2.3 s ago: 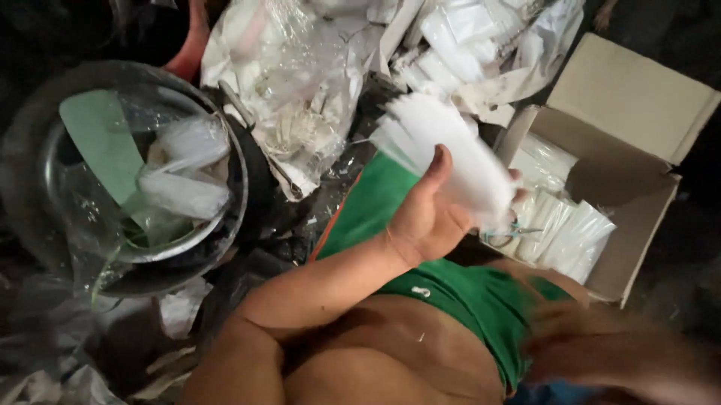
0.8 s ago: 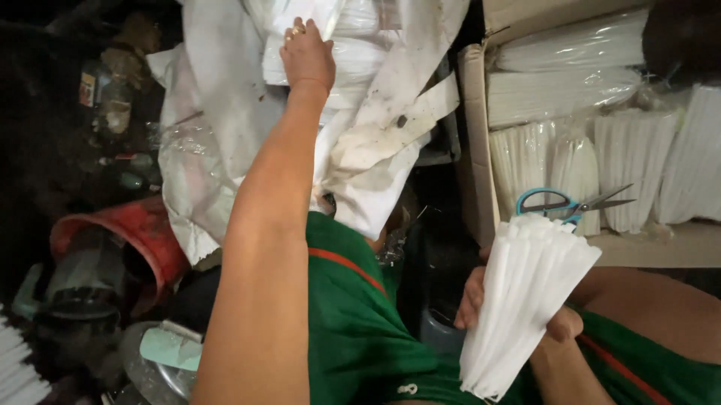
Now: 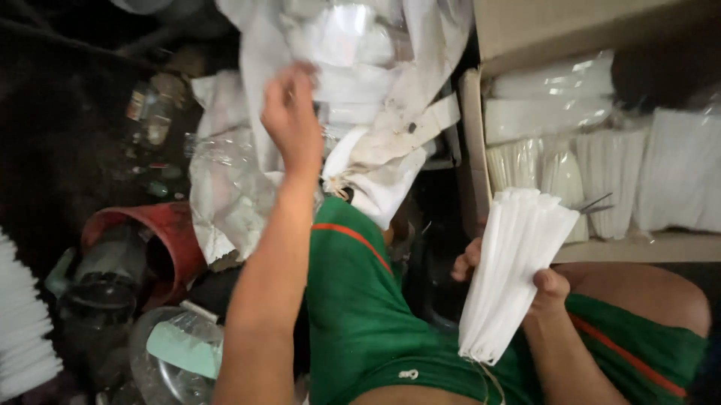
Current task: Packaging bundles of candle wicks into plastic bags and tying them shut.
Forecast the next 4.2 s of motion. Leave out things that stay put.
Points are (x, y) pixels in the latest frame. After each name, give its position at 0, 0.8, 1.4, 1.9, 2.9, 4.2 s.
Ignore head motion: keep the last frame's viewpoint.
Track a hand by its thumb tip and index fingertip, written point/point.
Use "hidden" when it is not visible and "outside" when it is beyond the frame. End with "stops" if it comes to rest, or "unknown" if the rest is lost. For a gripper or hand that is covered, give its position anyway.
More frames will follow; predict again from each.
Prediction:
bundle of white candle wicks: (513, 270) outside outside outside outside outside
clear plastic bag: (338, 45) outside outside (440, 400) (360, 339) (421, 356)
left hand: (301, 79)/(305, 74) outside (437, 311)/(439, 299) (372, 331)/(358, 330) (313, 331)/(309, 345) (420, 373)/(422, 380)
right hand: (541, 281)/(484, 227) outside/(510, 324) outside outside outside/(487, 346) outside/(472, 335)

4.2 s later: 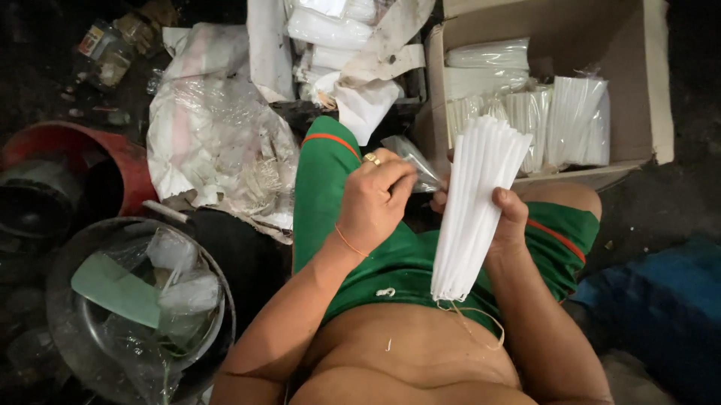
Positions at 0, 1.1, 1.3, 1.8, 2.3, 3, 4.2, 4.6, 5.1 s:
bundle of white candle wicks: (475, 208) (479, 263) (471, 268) (465, 274) (455, 276) (447, 267) (318, 223) (315, 194) (284, 155)
clear plastic bag: (412, 166) (422, 153) (415, 174) (416, 172) (409, 170) (391, 199) (342, 200) (317, 193) (291, 145)
left hand: (413, 175)/(415, 178) (424, 197)/(450, 176) (421, 212)/(449, 179) (405, 226)/(445, 186) (394, 228)/(432, 189) (387, 222)/(423, 200) (341, 223)/(323, 187) (299, 205)/(282, 159) (283, 188)/(254, 109)
right hand: (500, 197)/(449, 160) (493, 240)/(440, 234) (459, 242)/(434, 227) (439, 217)/(427, 200) (430, 214)/(423, 189) (413, 261)/(412, 230) (357, 206)/(356, 192) (347, 188)/(334, 156) (329, 183)/(345, 101)

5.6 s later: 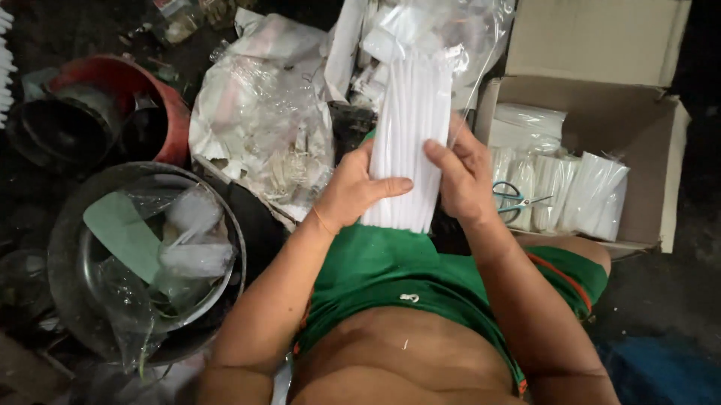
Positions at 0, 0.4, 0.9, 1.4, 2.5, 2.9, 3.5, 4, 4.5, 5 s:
bundle of white candle wicks: (410, 144) (392, 156) (381, 170) hidden (391, 165) (389, 172) (404, 190) (400, 196) (398, 202) (404, 199)
clear plastic bag: (415, 124) (402, 133) (396, 162) (427, 144) (391, 174) (388, 178) (400, 194) (397, 199) stops
short white tying string: hidden hidden hidden hidden hidden hidden hidden hidden (567, 200) (582, 181)
left hand: (415, 183)/(402, 146) (402, 185)/(391, 149) (402, 192)/(394, 140) (413, 140)/(427, 137) (396, 210)/(403, 224) (362, 238)/(369, 251) (368, 225)/(360, 252) (363, 218)/(354, 247) (365, 223)/(357, 250) (369, 222)/(361, 241)
right hand: (427, 145)/(431, 117) (387, 215)/(383, 184) (392, 194)/(390, 158) (414, 148)/(438, 163) (399, 238)/(399, 239) (408, 244)/(400, 248) (451, 210)/(453, 206) (473, 204)/(475, 200) (569, 199)/(566, 194) (587, 176)/(586, 181)

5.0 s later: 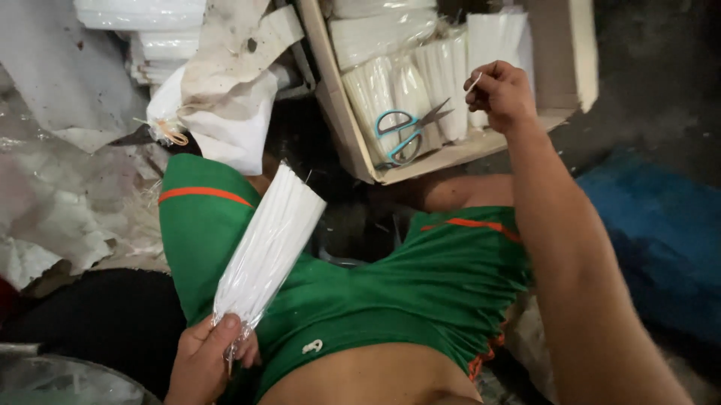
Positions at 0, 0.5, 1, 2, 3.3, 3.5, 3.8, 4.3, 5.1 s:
bundle of white candle wicks: (268, 247) (250, 285) (252, 279) (237, 321) (242, 357) (211, 357) (202, 377) (204, 374) (235, 384)
clear plastic bag: (265, 254) (250, 292) (251, 285) (237, 321) (242, 357) (209, 358) (201, 380) (203, 377) (235, 384)
short white tying string: (473, 83) (330, 273) (218, 391) hidden hidden outside outside outside outside
left hand: (235, 317)/(239, 341) (242, 307)/(249, 318) (248, 312)/(257, 306) (237, 343)/(242, 351) (216, 378)/(213, 395) (193, 370)/(191, 383) (205, 379)/(206, 389) (200, 392)/(201, 399) (210, 404)/outside
right hand: (476, 74)/(477, 80) (357, 295)/(350, 291) (242, 390)/(255, 387) (238, 374)/(228, 370) (181, 401)/(180, 390) outside outside outside outside

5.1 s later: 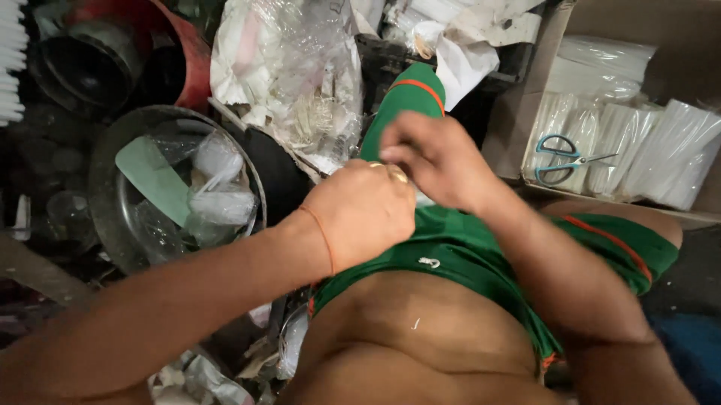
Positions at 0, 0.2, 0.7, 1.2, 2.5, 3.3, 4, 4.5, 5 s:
bundle of white candle wicks: (422, 196) (425, 181) (381, 136) (384, 156) (395, 178) (403, 152) (412, 125) (404, 134) (410, 149)
clear plastic bag: (422, 196) (425, 181) (374, 140) (378, 155) (392, 175) (402, 158) (412, 125) (404, 138) (407, 152)
short white tying string: (361, 203) (357, 200) (344, 194) (343, 189) (408, 143) (428, 144) (439, 150) (405, 161) (431, 130)
left hand: (395, 199)/(391, 205) (388, 192)/(376, 201) (369, 156)/(344, 176) (375, 155)/(357, 172) (405, 129)/(414, 133) (425, 155)/(424, 157) (429, 148)/(440, 148) (382, 110)/(380, 116) (416, 135)/(416, 138)
right hand: (382, 153)/(386, 154) (367, 152)/(359, 154) (385, 175)/(372, 159) (408, 163)/(409, 144) (405, 155)/(412, 154) (435, 163)/(440, 159) (452, 141)/(446, 158) (410, 166)/(409, 163) (429, 168)/(425, 165)

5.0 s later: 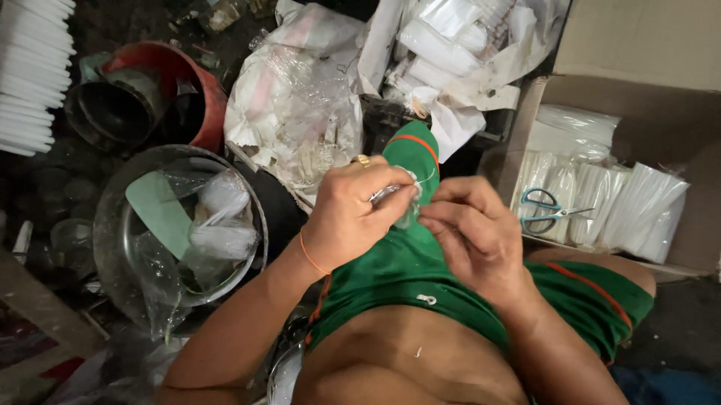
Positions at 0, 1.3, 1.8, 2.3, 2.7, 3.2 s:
bundle of white candle wicks: (406, 197) (412, 180) (418, 191) (447, 217) (445, 189) (536, 177)
clear plastic bag: (403, 199) (412, 180) (418, 193) (450, 204) (440, 176) (538, 175)
short white tying string: (424, 182) (442, 204) (404, 230) hidden hidden hidden
left hand: (411, 185)/(412, 188) (431, 206)/(441, 203) (413, 184)/(409, 185) (447, 241)/(441, 202) (446, 212)/(446, 179) (442, 159)/(434, 127)
right hand: (422, 214)/(419, 211) (449, 202)/(445, 214) (408, 217)/(433, 187) (455, 207)/(482, 161) (472, 245)/(483, 197) (532, 191)/(526, 200)

